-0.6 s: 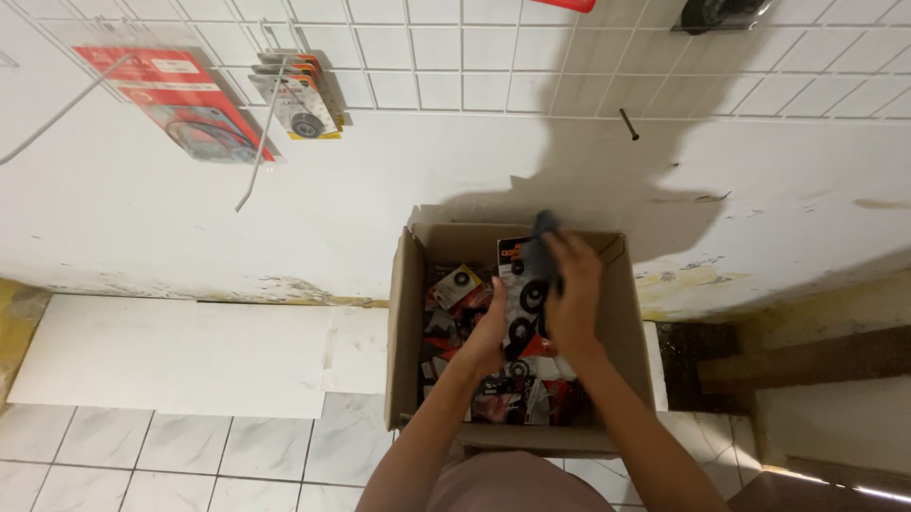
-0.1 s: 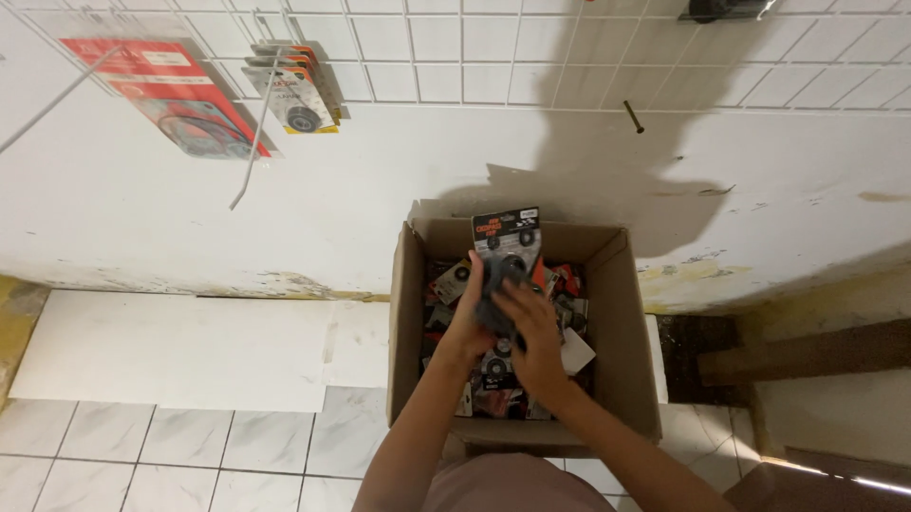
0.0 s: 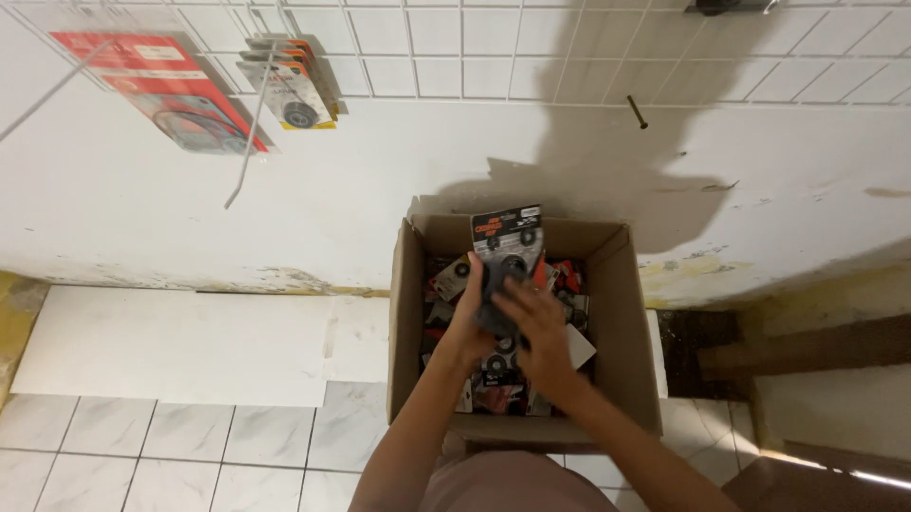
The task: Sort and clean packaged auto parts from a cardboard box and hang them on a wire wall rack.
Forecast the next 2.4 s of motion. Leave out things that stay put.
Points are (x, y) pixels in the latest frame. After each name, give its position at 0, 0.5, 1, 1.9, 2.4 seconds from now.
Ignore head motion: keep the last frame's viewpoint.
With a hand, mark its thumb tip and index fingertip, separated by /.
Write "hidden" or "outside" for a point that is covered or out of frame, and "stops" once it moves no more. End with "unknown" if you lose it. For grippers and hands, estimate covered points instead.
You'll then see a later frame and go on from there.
blister pack of black ring seals: (511, 267) (523, 241) (531, 222) (488, 233) (488, 246)
dark gray cleaning cloth: (498, 299) (508, 270) (539, 215) (525, 258) (501, 295)
left hand: (471, 252)/(518, 271) (474, 219)/(532, 251) (477, 202)/(544, 205) (467, 244)/(494, 230) (467, 257)/(493, 247)
right hand: (525, 317)/(494, 288) (534, 294)/(504, 263) (550, 243)/(529, 204) (546, 309)/(523, 260) (525, 334)/(503, 293)

